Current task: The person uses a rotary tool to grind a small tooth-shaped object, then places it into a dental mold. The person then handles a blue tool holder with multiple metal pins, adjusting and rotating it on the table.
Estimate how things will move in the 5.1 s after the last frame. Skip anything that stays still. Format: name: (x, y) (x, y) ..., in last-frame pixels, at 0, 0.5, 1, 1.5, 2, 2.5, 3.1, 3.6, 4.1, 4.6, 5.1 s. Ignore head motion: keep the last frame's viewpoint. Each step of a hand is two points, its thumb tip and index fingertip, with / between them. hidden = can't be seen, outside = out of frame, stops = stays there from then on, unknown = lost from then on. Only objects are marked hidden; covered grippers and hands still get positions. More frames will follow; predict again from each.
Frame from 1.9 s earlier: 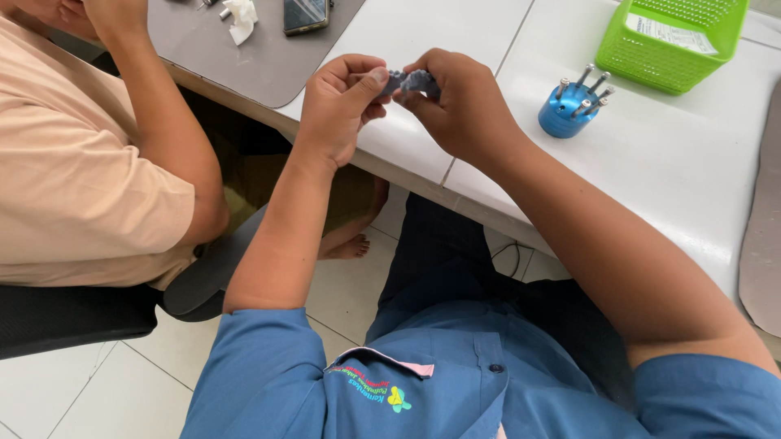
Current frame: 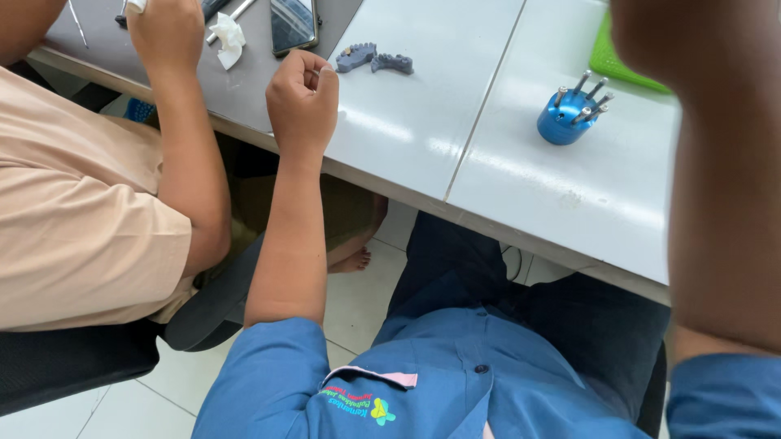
blue tool holder with metal pins: (566, 118) (566, 118) (566, 118) (566, 118) (566, 118) (566, 118) (566, 118) (566, 118) (566, 118) (588, 134) (601, 149)

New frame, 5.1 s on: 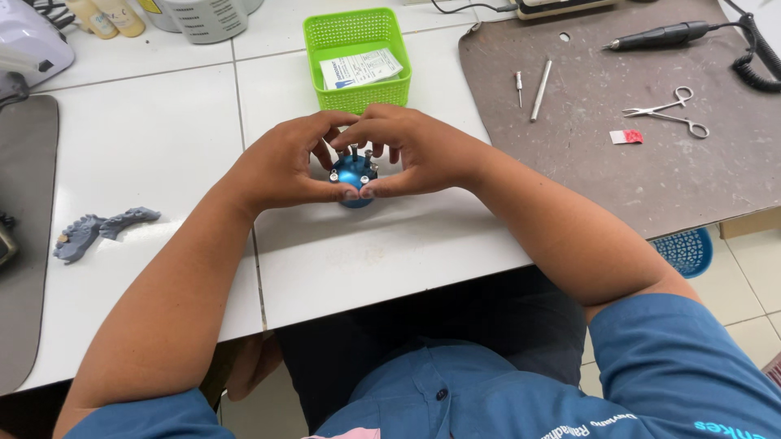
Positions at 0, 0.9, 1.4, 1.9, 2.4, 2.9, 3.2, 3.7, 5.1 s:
blue tool holder with metal pins: (354, 179) (346, 181) (348, 178) (352, 179) (354, 181) (353, 179) (351, 170) (349, 154) (349, 145)
small metal driver pin: (519, 87) (519, 87) (519, 87) (519, 87) (519, 87) (519, 87) (507, 100) (369, 165) (365, 153)
left hand: (353, 204)/(357, 129) (360, 209)/(363, 156) (360, 210)/(364, 158) (360, 210)/(368, 143) (351, 207)/(365, 151) (364, 215)/(353, 150) (365, 202)/(346, 146) (363, 184)/(339, 131) (366, 177)/(344, 122)
right hand: (370, 199)/(342, 150) (366, 199)/(365, 186) (367, 198)/(368, 188) (371, 193)/(373, 187) (375, 198)/(357, 182) (520, 73)/(536, 63) (492, 84)/(497, 78) (379, 157)/(380, 147) (371, 159)/(363, 143)

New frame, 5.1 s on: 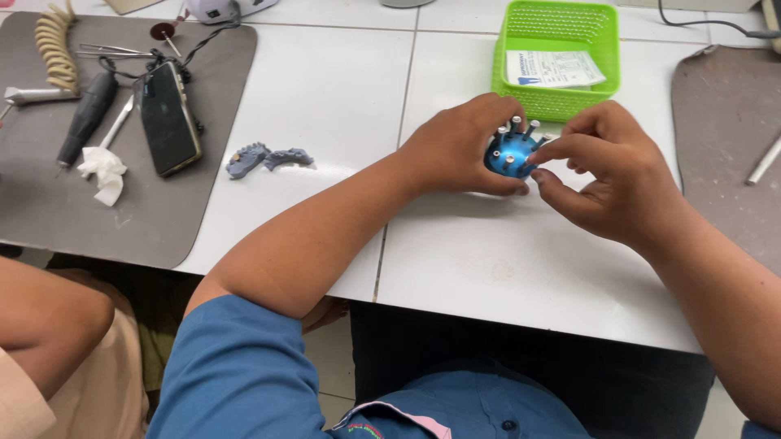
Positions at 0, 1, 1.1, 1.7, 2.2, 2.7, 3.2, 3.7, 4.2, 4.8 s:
blue tool holder with metal pins: (512, 154) (511, 158) (511, 158) (511, 158) (515, 157) (527, 168) stops
left hand: (521, 193)/(518, 129) (528, 128)/(526, 73) (523, 116)/(528, 69) (534, 166)/(527, 115) (524, 173)/(533, 124) (513, 177)/(525, 130) (511, 124)/(508, 122) (530, 146)/(519, 115) (519, 125)/(516, 98) (538, 166)/(523, 95)
right hand: (539, 178)/(538, 159) (537, 181)/(580, 76) (526, 194)/(545, 102) (519, 212)/(539, 105) (519, 187)/(534, 125) (526, 187)/(548, 149) (561, 162)/(583, 96) (534, 168)/(574, 105) (535, 179)/(567, 109) (557, 159)/(563, 106)

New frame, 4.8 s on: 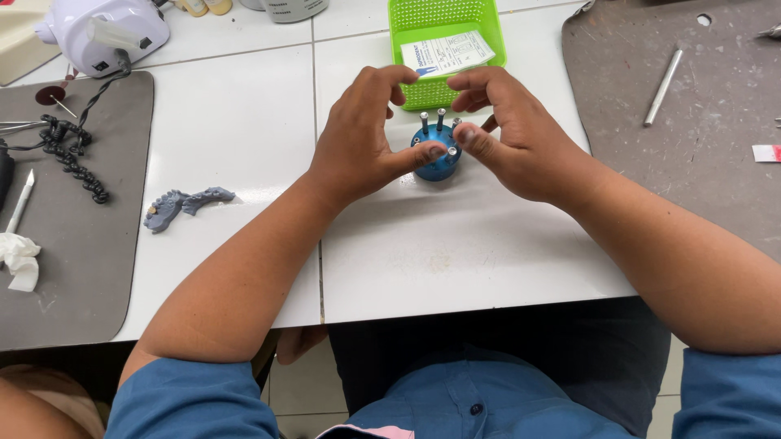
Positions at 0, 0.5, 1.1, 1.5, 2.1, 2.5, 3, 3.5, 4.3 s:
left hand: (436, 149)/(412, 81) (435, 151)/(418, 81) (439, 173)/(434, 102) (433, 165)/(438, 112) (432, 161)/(425, 147) (427, 160)/(418, 149) (433, 157)/(424, 148) stops
right hand: (454, 138)/(455, 84) (446, 152)/(458, 85) (449, 176)/(440, 113) (450, 163)/(447, 134) (451, 160)/(449, 143) (452, 158)/(449, 140) (453, 161)/(447, 146) (452, 164)/(447, 152) (456, 154)/(456, 137)

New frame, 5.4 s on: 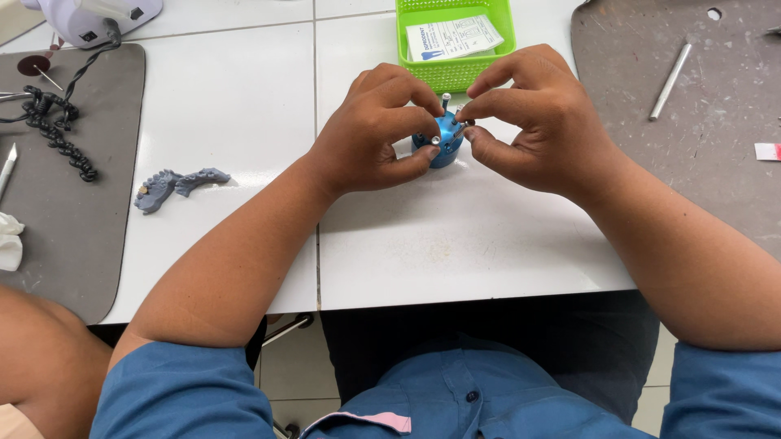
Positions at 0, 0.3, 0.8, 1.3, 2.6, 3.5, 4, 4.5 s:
left hand: (434, 149)/(427, 144) (433, 149)/(428, 143) (428, 133)/(428, 58) (446, 158)/(433, 53) (426, 137)/(386, 12) (430, 142)/(410, 21) (421, 153)/(403, 22) (390, 113)/(371, 11)
right hand: (471, 134)/(472, 124) (468, 134)/(471, 124) (482, 118)/(504, 21) (451, 158)/(492, 19) (444, 161)/outside (484, 164)/(451, 64) (486, 154)/(484, 24) (483, 158)/(480, 44)

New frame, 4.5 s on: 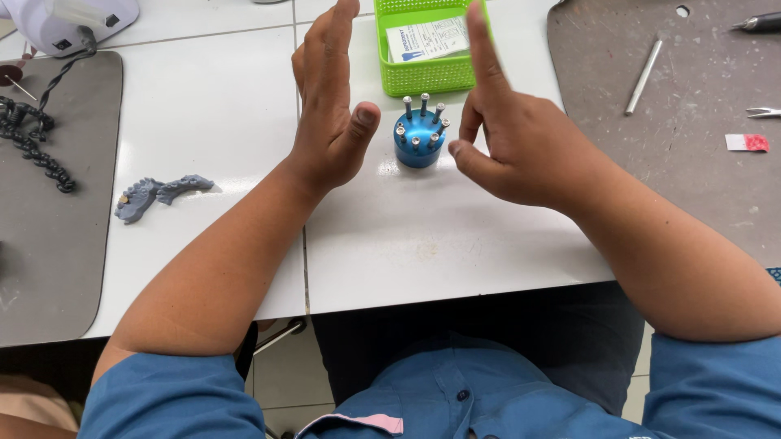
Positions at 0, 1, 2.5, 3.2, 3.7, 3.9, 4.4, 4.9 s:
left hand: (370, 114)/(349, 14) (418, 126)/(399, 49) (424, 145)/(424, 139) (421, 145)/(427, 142) (396, 95)/(395, 54) (410, 109)/(386, 40) (415, 145)/(423, 71) (429, 160)/(423, 90)
right hand: (465, 157)/(456, 44) (472, 166)/(424, 92) (440, 138)/(434, 126) (454, 132)/(445, 100) (460, 124)/(469, 95) (443, 168)/(424, 128) (440, 156)/(427, 117) (451, 136)/(438, 123)

